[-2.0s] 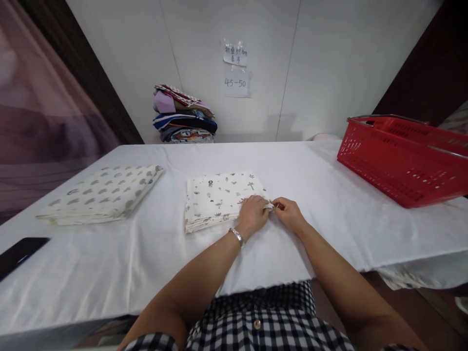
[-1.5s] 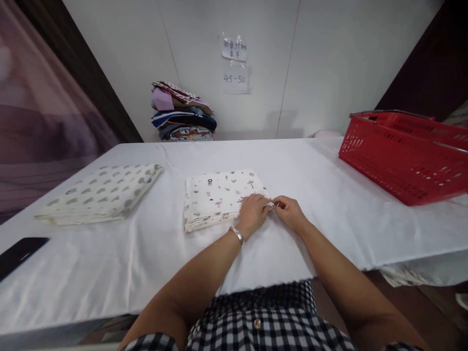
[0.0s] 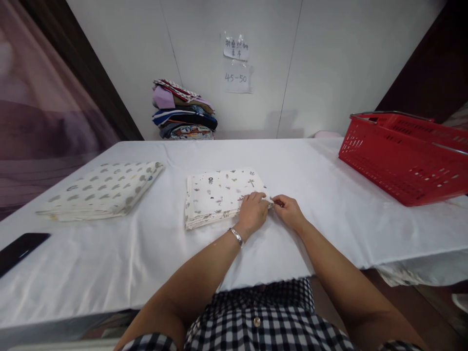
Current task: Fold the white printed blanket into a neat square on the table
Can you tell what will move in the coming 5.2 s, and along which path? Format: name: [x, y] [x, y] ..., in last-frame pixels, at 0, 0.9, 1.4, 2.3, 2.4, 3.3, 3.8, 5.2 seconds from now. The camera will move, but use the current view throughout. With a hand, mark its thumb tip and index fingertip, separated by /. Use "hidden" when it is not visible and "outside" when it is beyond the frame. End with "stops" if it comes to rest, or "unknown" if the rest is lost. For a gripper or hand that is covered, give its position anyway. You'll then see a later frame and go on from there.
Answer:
left hand: [266, 206]/[270, 206] [267, 205]/[270, 207] [267, 204]/[271, 207] [263, 205]/[267, 201] [262, 205]/[266, 203] [259, 205]/[262, 204] [255, 209]/[260, 207] [248, 211]/[251, 212]

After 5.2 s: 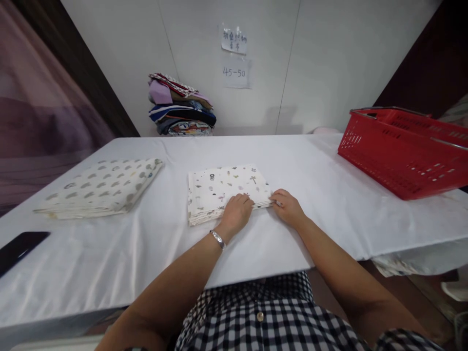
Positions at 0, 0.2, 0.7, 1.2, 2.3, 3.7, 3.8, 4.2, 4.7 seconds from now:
left hand: [250, 206]/[253, 207] [250, 207]/[252, 209] [237, 212]/[236, 213] [185, 213]/[188, 213] [189, 216]/[188, 224] [195, 218]/[190, 226] [196, 218]/[192, 226] [193, 218]/[190, 224] [190, 214]/[187, 223]
right hand: [274, 203]/[267, 200] [271, 206]/[262, 200] [265, 209]/[259, 205] [235, 206]/[232, 209] [198, 213]/[200, 219] [200, 210]/[197, 212] [200, 210]/[197, 213] [199, 212]/[196, 214] [199, 215]/[197, 215]

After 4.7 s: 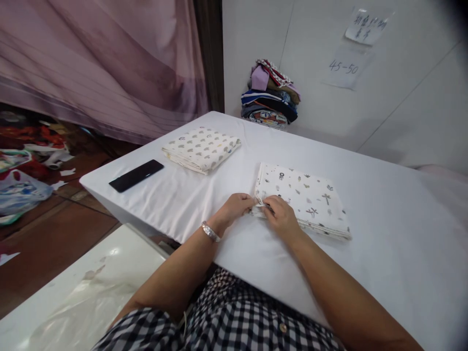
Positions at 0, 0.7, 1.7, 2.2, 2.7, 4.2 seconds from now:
left hand: [257, 201]/[251, 208] [257, 207]/[249, 211] [256, 201]/[250, 210] [263, 212]/[252, 217] [255, 205]/[249, 210] [255, 202]/[251, 196]
right hand: [264, 207]/[261, 205] [267, 206]/[264, 204] [269, 205]/[268, 203] [268, 205]/[267, 203] [266, 209]/[260, 206] [366, 234]/[357, 232]

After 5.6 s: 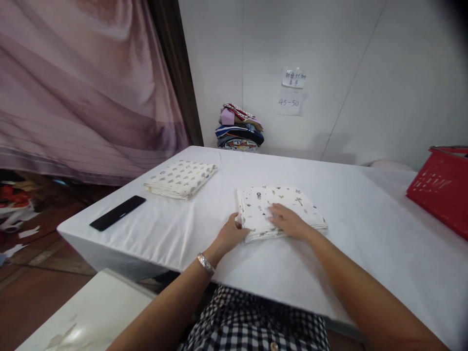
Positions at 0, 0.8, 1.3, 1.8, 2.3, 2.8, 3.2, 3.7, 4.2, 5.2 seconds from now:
white blanket with small animal and palm prints: [279, 211] [281, 199] stops
left hand: [247, 229]/[237, 213] [247, 204]/[241, 191] [253, 190]/[248, 191] [248, 190]/[246, 194] [248, 185]/[247, 190] [250, 180]/[248, 185] [251, 177]/[249, 182] [251, 190]/[246, 196] [246, 198]/[244, 202] unknown
right hand: [272, 216]/[271, 207] [305, 194]/[314, 189] [309, 200]/[315, 196] [310, 198]/[316, 197] [309, 198]/[314, 198] [309, 199]/[313, 198] [309, 198]/[312, 198] [309, 199]/[310, 200] [310, 199]/[310, 200] [278, 189]/[281, 179]

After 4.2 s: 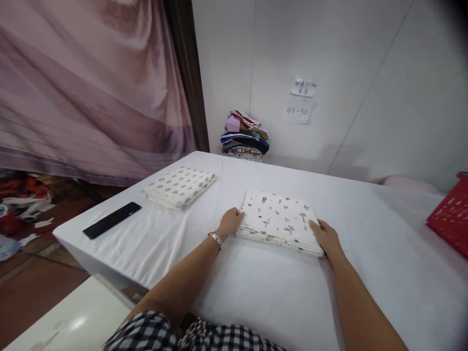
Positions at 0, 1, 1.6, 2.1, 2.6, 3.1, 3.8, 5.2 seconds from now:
right hand: [311, 222]/[312, 220] [276, 207]/[282, 196] [288, 207]/[294, 201] [300, 212]/[303, 205] [313, 242]/[314, 233] [314, 250]/[313, 243] [316, 253]/[313, 248] [317, 253]/[313, 248]

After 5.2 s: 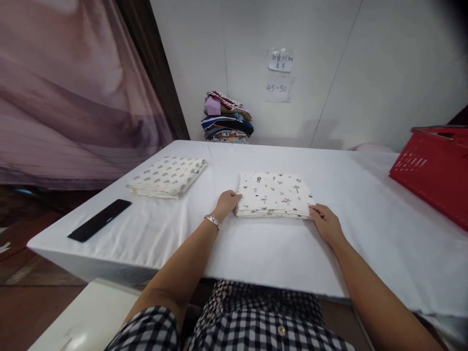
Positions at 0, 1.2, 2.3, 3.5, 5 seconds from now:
left hand: [241, 196]/[238, 200] [237, 206]/[243, 207] [241, 210]/[241, 211] [242, 200]/[237, 207] [261, 193]/[256, 183]
right hand: [311, 210]/[308, 208] [305, 215]/[302, 209] [306, 216]/[303, 211] [306, 214]/[301, 208] [281, 179]/[283, 174]

